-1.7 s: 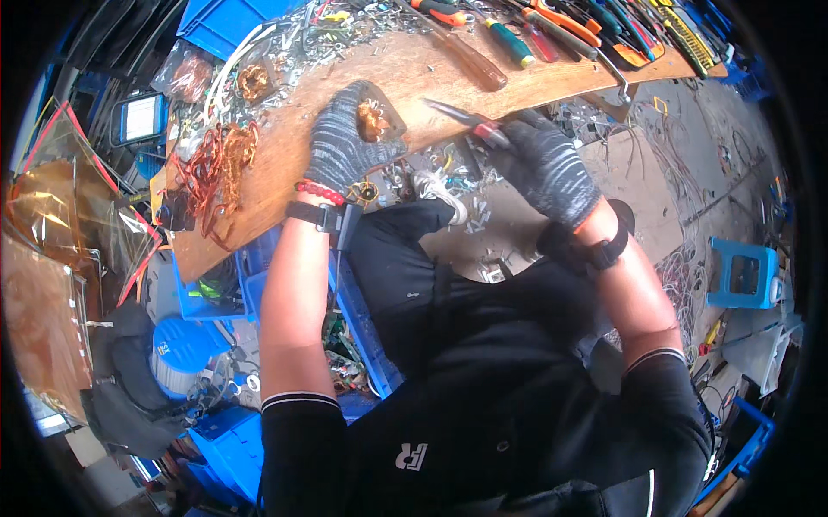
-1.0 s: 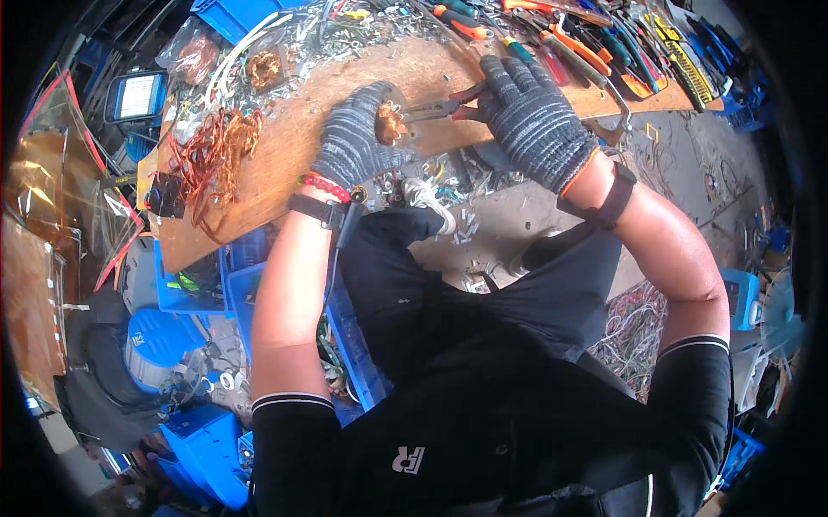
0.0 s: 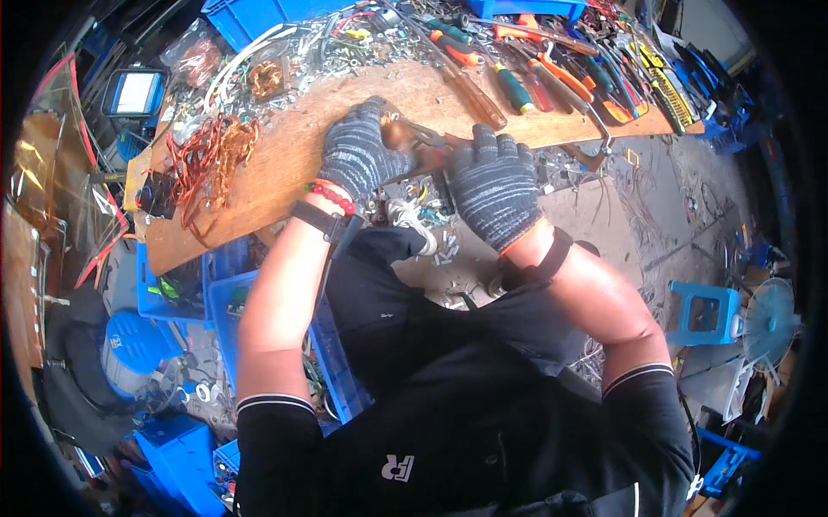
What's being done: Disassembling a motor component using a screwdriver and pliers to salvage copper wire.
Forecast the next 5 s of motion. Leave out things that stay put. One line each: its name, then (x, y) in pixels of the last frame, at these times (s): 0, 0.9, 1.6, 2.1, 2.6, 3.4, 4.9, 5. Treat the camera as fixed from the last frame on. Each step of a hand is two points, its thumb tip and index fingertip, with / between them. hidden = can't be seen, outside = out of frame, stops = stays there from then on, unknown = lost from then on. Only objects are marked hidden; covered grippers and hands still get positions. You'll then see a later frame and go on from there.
metal motor stator with copper windings: (395, 131) (399, 139) (412, 134) (403, 141) (384, 175) (344, 158) (394, 192) (397, 193)
red-handled needle-nose pliers: (442, 142) (449, 147) (459, 127) (465, 152) (460, 191) (429, 234) (470, 236) (470, 236)
left hand: (417, 155)/(373, 101) (406, 161)/(388, 101) (409, 169)/(400, 98) (405, 158)/(358, 90) (336, 142)/(345, 116) (322, 128)/(294, 98) (349, 143)/(365, 181) (352, 141)/(365, 184)
right hand: (461, 167)/(470, 147) (467, 161)/(471, 143) (482, 130)/(477, 120) (480, 168)/(486, 153) (482, 231)/(478, 196) (421, 290)/(418, 240) (492, 274)/(481, 235) (492, 274)/(481, 234)

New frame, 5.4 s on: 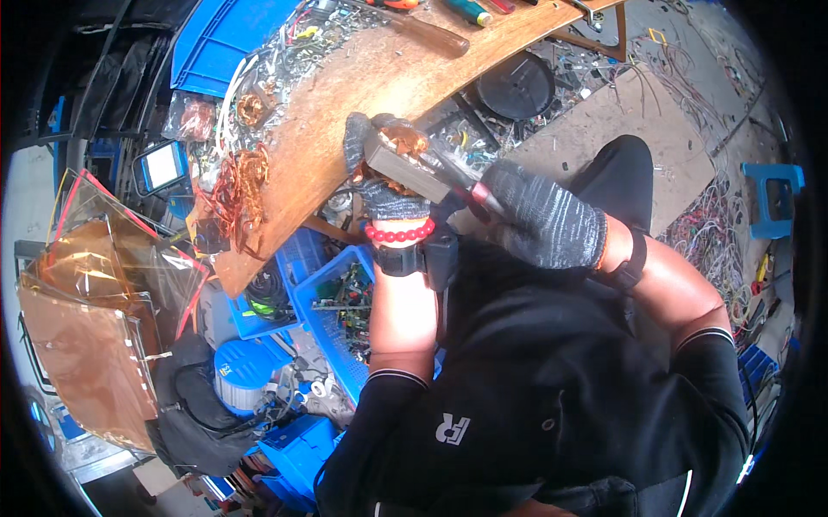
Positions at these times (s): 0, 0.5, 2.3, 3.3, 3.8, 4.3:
metal motor stator with copper windings: (404, 164) (429, 171) (473, 169) (479, 212) (471, 195) (481, 211)
red-handled needle-nose pliers: (471, 189) (485, 196) (523, 187) (528, 221) (523, 218) (527, 230)
left hand: (346, 130)/(371, 145) (392, 132)/(408, 145) (492, 166)/(499, 158) (470, 204)/(485, 179) (505, 224)/(505, 193) (476, 220)/(485, 195)
right hand: (499, 219)/(466, 187) (510, 269)/(475, 230) (536, 219)/(532, 185) (526, 244)/(520, 205) (541, 238)/(519, 200) (544, 259)/(524, 207)

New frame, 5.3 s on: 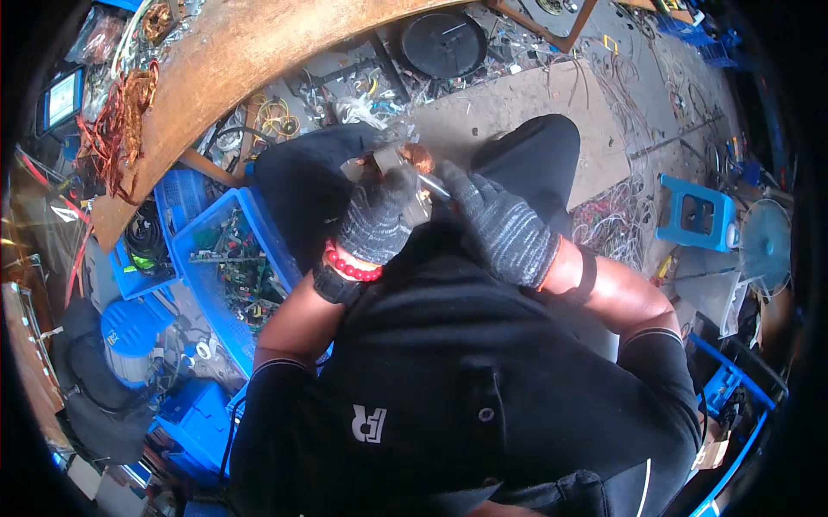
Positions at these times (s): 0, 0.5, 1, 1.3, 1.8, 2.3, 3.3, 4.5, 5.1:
metal motor stator with copper windings: (395, 168) (415, 163) (416, 192) (427, 207) (394, 143) (385, 137) (397, 134) (418, 171) (397, 122)
red-handled needle-nose pliers: (442, 193) (460, 199) (480, 220) (495, 226) (470, 157) (459, 163) (460, 165) (495, 181) (478, 145)
left hand: (429, 190)/(414, 145) (434, 189)/(438, 162) (422, 220)/(421, 169) (428, 252)/(436, 160) (421, 184)/(415, 138) (411, 167)/(416, 124) (420, 165)/(434, 143) (420, 217)/(436, 148) (422, 159)/(431, 140)
right hand: (465, 221)/(443, 164) (468, 229)/(463, 200) (499, 247)/(474, 209) (506, 239)/(483, 219) (486, 193)/(482, 155) (483, 210)/(462, 163) (491, 217)/(474, 170) (520, 186)/(504, 164) (500, 180)/(493, 153)

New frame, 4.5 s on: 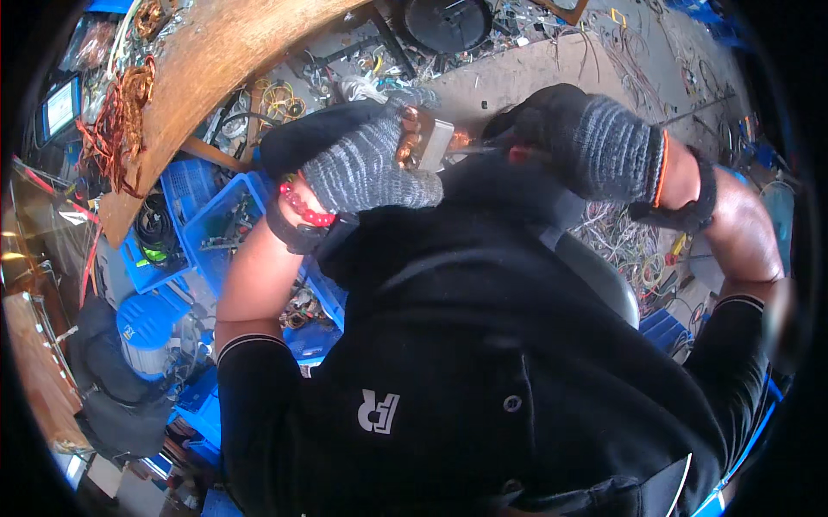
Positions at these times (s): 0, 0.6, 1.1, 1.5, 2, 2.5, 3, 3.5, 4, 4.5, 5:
metal motor stator with copper windings: (427, 142) (403, 95) (405, 90) (420, 103) (418, 130) (374, 186) (386, 150) (337, 84) (279, 83) (290, 66) (319, 96)
red-handled needle-nose pliers: (507, 150) (485, 116) (468, 119) (492, 117) (540, 128) (560, 122) (513, 156) (489, 66) outside outside outside
left hand: (430, 190)/(444, 119) (431, 131)/(439, 111) (439, 130)/(444, 106) (444, 128)/(443, 99) (426, 187)/(434, 104) (364, 146)/(397, 133) (333, 122)/(373, 118) (383, 120)/(319, 33) (223, 89)/(249, 24) (322, 114)/(242, 20) (238, 96)/(291, 24)
right hand: (533, 156)/(515, 134) (512, 150)/(504, 122) (492, 158)/(487, 120) (512, 156)/(510, 132) (590, 143)/(555, 112) (588, 132)/(571, 104) (519, 181)/(520, 158) (509, 100)/(506, 71) outside (332, 38)/(300, 29) (383, 114)/(329, 65)

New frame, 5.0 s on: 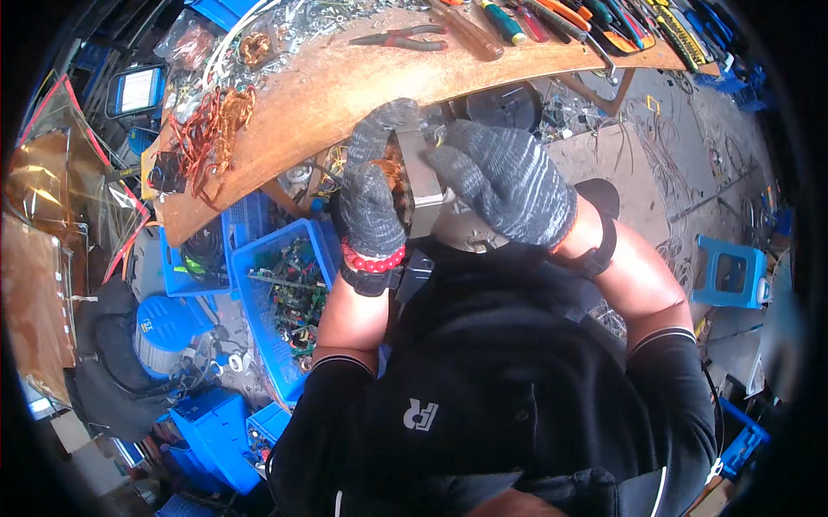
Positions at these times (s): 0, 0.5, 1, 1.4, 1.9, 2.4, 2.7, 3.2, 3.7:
metal motor stator with copper windings: (417, 177) (433, 170) (442, 154) (416, 173) (442, 187) (428, 139) (439, 160) (469, 171) (540, 155)
left hand: (365, 162)/(397, 111) (363, 131)/(407, 99) (413, 167)/(415, 138) (453, 216)/(442, 159) (454, 206)/(435, 139) (445, 166)/(434, 131) (413, 150)/(426, 133) (468, 193)/(442, 139) (405, 182)/(398, 130)
right hand: (458, 200)/(429, 155) (467, 172)/(449, 140) (472, 172)/(461, 131) (458, 212)/(447, 170) (481, 225)/(484, 191) (464, 150)/(466, 132) (478, 150)/(467, 131) (490, 165)/(479, 139) (556, 112)/(547, 81)

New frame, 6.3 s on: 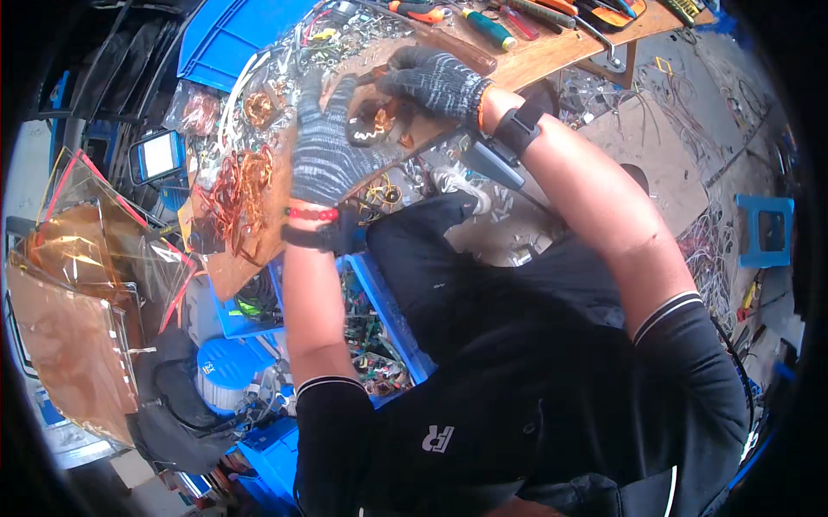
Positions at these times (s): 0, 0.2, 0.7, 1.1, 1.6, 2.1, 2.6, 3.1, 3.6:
metal motor stator with copper windings: (376, 124) (379, 123) (381, 131) (380, 131) (394, 130) (394, 128) (390, 124) (398, 124) (405, 120)
left hand: (399, 142)/(356, 80) (406, 146)/(385, 90) (406, 140)/(389, 110) (373, 114)/(376, 105) (406, 148)/(379, 102) (403, 137)/(389, 97) (414, 139)/(393, 92) stops
right hand: (397, 94)/(372, 85) (389, 97)/(368, 92) (393, 96)/(386, 107) (400, 128)/(409, 126) (413, 176)/(408, 154) (403, 124)/(404, 114) (397, 98)/(394, 78) (429, 126)/(404, 113) (409, 153)/(404, 150)

